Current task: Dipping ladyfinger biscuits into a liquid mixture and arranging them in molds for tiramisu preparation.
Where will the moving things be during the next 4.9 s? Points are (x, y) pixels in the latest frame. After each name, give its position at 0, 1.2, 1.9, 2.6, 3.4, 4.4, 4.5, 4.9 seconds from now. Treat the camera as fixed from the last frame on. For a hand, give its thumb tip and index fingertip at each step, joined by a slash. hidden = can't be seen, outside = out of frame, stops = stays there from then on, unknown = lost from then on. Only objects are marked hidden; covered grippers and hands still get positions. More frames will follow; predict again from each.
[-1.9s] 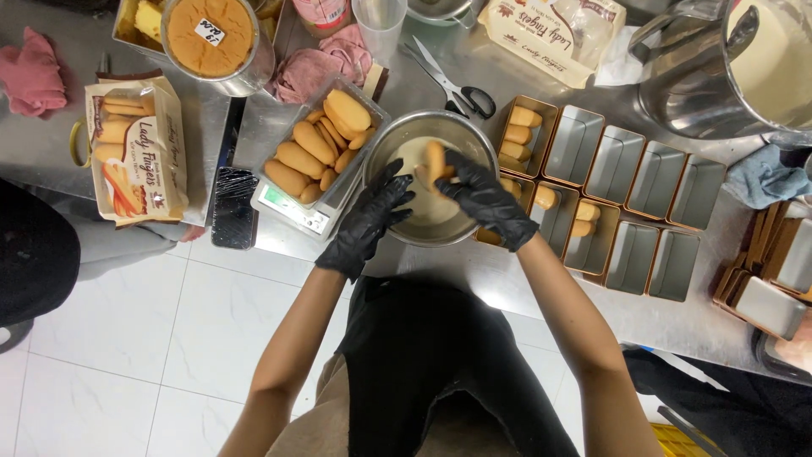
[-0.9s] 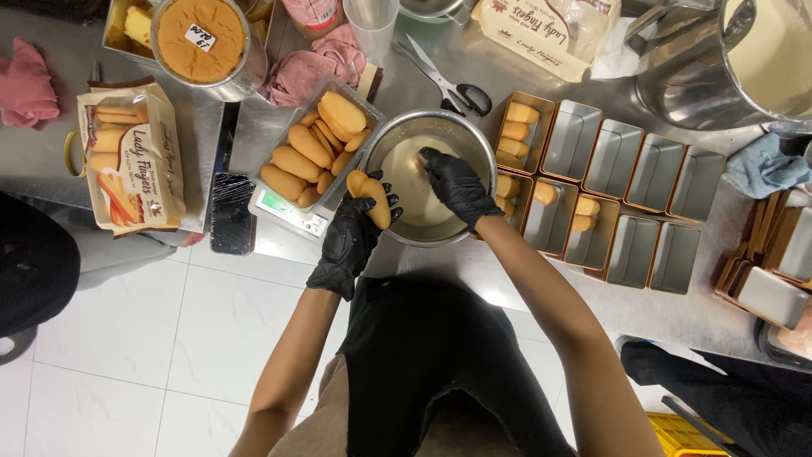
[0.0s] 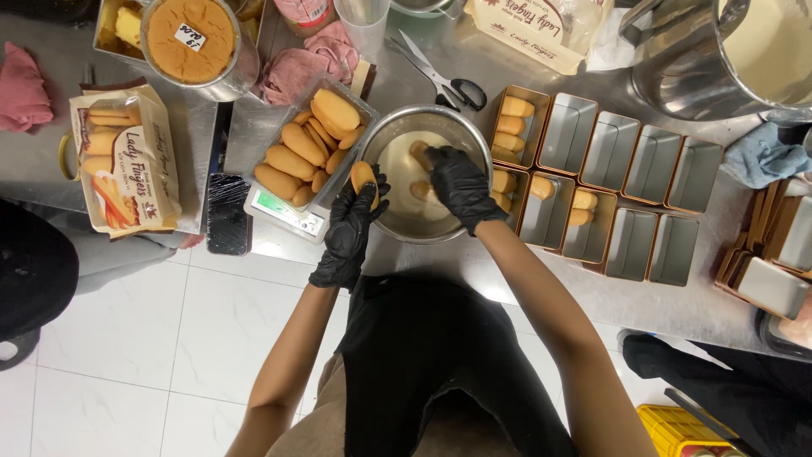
ladyfinger biscuit: (420, 154) (424, 165) (424, 163) (422, 161) hidden (459, 164) (472, 166) (548, 212)
ladyfinger biscuit: (364, 182) (370, 190) (372, 191) (372, 190) (376, 189) (378, 190) stops
left hand: (370, 190)/(373, 174) (375, 200)/(369, 182) (376, 202)/(372, 185) (376, 199)/(372, 183) (379, 200)/(375, 184) (383, 201)/(378, 185) stops
right hand: (433, 174)/(428, 152) (431, 176)/(427, 144) (425, 174)/(419, 154) (425, 170)/(420, 154) (454, 160)/(447, 143) (466, 172)/(469, 153) (485, 174)/(487, 151) (554, 212)/(565, 210)

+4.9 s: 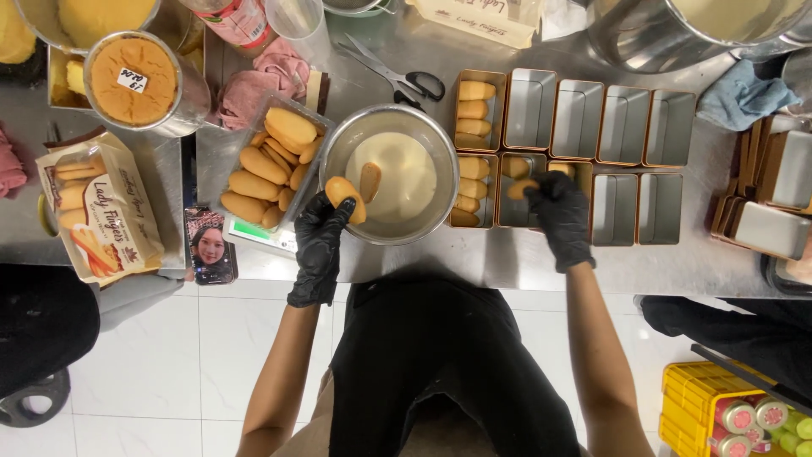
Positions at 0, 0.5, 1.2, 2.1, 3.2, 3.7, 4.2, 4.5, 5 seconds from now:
ladyfinger biscuit: (369, 182) (369, 182) (369, 182) (373, 170) (409, 156) stops
ladyfinger biscuit: (521, 189) (508, 182) stops
ladyfinger biscuit: (345, 198) (341, 200) (343, 200) (327, 203) (348, 205) stops
left hand: (350, 205)/(343, 190) (347, 208)/(339, 192) (349, 207)/(341, 193) (334, 212)/(328, 199) (353, 210)/(348, 193) stops
right hand: (527, 188)/(537, 184) (514, 192)/(512, 185) (425, 197)/(411, 171) (379, 174)/(366, 155) (409, 160)/(407, 132) stops

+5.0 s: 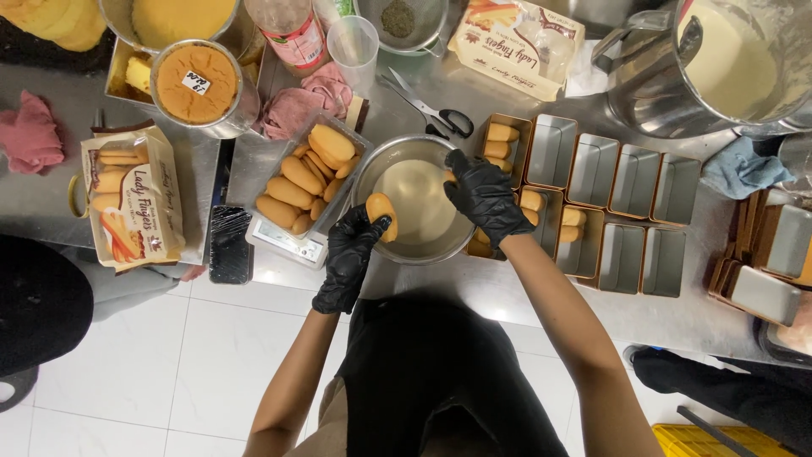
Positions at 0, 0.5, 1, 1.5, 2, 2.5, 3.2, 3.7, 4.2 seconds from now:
ladyfinger biscuit: (449, 178) (457, 170) (491, 186) (530, 231) (525, 230) hidden hidden (536, 230) (536, 230)
ladyfinger biscuit: (381, 216) (384, 212) (382, 217) (399, 215) (395, 217) (398, 216) (404, 211) (431, 204) (443, 199)
left hand: (385, 223)/(383, 205) (388, 223)/(384, 204) (387, 225)/(384, 209) (403, 225)/(399, 207) (398, 225)/(394, 207) (401, 225)/(397, 207) (406, 222)/(403, 200) (421, 200)/(421, 178) (430, 210)/(428, 201)
right hand: (449, 182)/(451, 156) (452, 178)/(458, 157) (506, 193)/(512, 172) (529, 234)/(535, 230) (520, 236)/(528, 226) (525, 234)/(526, 231) (525, 239)/(524, 237) (534, 215)/(540, 206) (507, 224)/(511, 214)

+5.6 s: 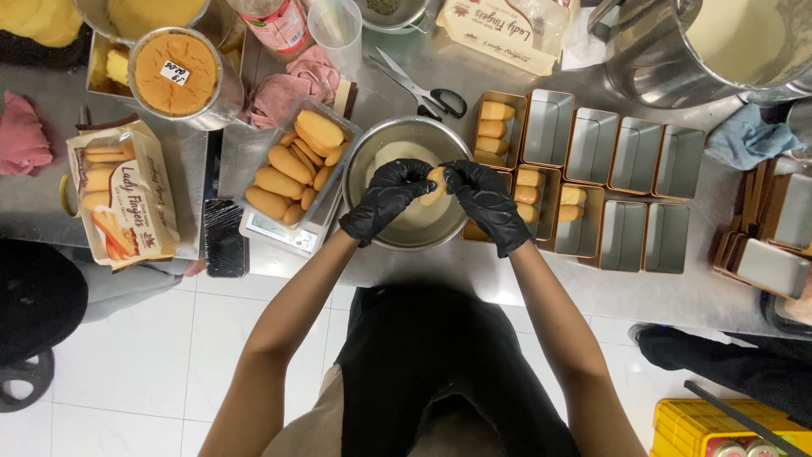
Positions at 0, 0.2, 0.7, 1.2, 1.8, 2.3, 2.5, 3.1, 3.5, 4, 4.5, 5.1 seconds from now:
ladyfinger biscuit: (434, 185) (430, 186) (394, 172) (401, 172) (419, 167) (431, 165) (429, 171) (440, 167) (451, 162) (439, 178) (450, 170) (452, 174)
left hand: (429, 187)/(433, 177) (422, 188)/(425, 179) (394, 183)/(393, 159) (400, 193)/(400, 187) (400, 202)/(388, 167) (390, 201)/(385, 172) (387, 200)/(383, 173) (387, 201)/(385, 176) stops
right hand: (451, 178)/(444, 168) (436, 182)/(437, 170) (401, 179)/(404, 170) (417, 165)/(411, 155) (425, 166)/(426, 147) (438, 166)/(440, 146) (436, 170)/(438, 152) (442, 169)/(445, 142) (448, 168)/(452, 142) (445, 175)/(449, 150) (449, 175)/(452, 151) (454, 180)/(456, 155)

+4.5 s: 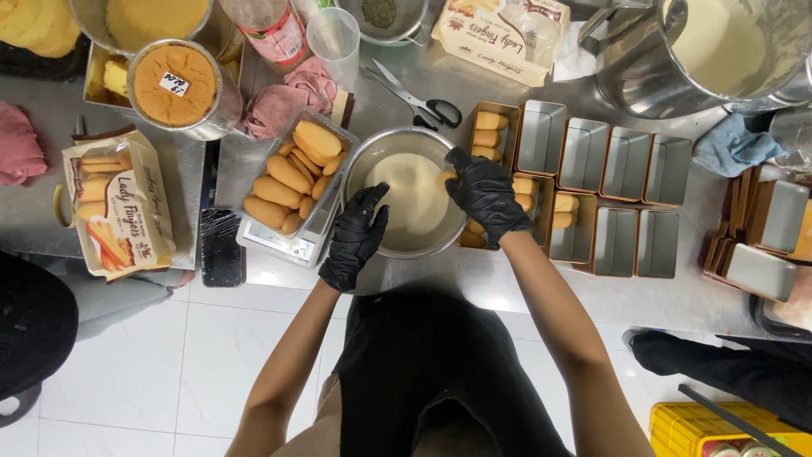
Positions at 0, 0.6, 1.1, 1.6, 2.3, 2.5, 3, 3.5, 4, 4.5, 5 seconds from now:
ladyfinger biscuit: (448, 178) (450, 182) (525, 192) (517, 235) hidden hidden hidden hidden hidden hidden hidden
ladyfinger biscuit: hidden hidden hidden hidden hidden hidden hidden hidden (401, 186) (422, 208) (422, 208)
ladyfinger biscuit: hidden hidden hidden hidden hidden hidden hidden hidden (392, 201) (399, 217) (399, 217)
left hand: (386, 211)/(386, 185) (387, 212)/(386, 186) (388, 212)/(388, 186) (389, 212)/(388, 187) (387, 211)/(387, 188) (380, 208)/(375, 181) (306, 212)/(305, 164) (295, 200)/(305, 164) (390, 194)/(398, 170) (336, 148)/(333, 126) (320, 149)/(316, 128)
right hand: (446, 182)/(450, 159) (452, 187)/(453, 163) (542, 199)/(544, 184) (536, 234)/(533, 230) (524, 231)/(520, 227) (522, 229)/(520, 225) (515, 224)/(520, 213) (500, 236)/(507, 222) (500, 231)/(507, 216) (508, 241)/(515, 225) (487, 241)/(496, 225)

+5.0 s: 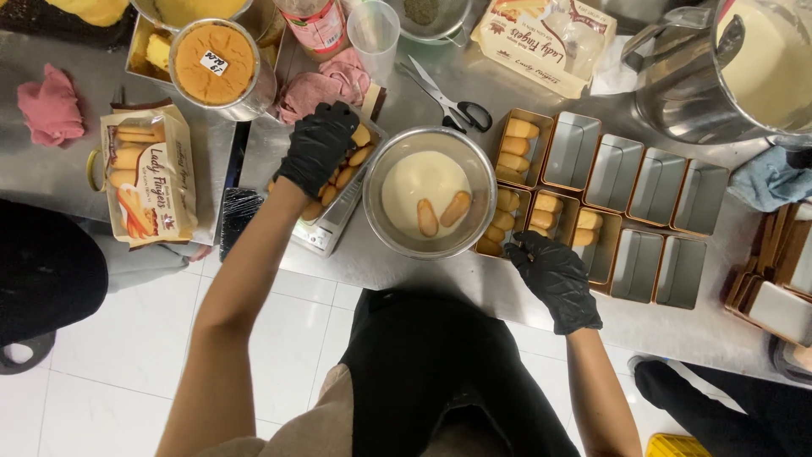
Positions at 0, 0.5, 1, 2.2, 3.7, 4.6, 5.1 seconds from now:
ladyfinger biscuit: (455, 208) (455, 208) (455, 208) hidden (437, 191) (433, 196) hidden
handful of ladyfinger biscuits: (357, 135) (350, 129) (336, 122) hidden hidden hidden hidden
left hand: (349, 140)/(347, 119) (343, 141)/(343, 115) (331, 114)/(325, 109) (424, 216)/(423, 198) (420, 189)/(436, 171) (409, 190)/(421, 172) (436, 200)/(437, 170)
right hand: (507, 249)/(516, 234) (478, 241)/(483, 225) (487, 242)/(491, 224) (448, 206)/(440, 186) (459, 202)/(449, 192) (453, 183)/(447, 162) (437, 211)/(442, 191)

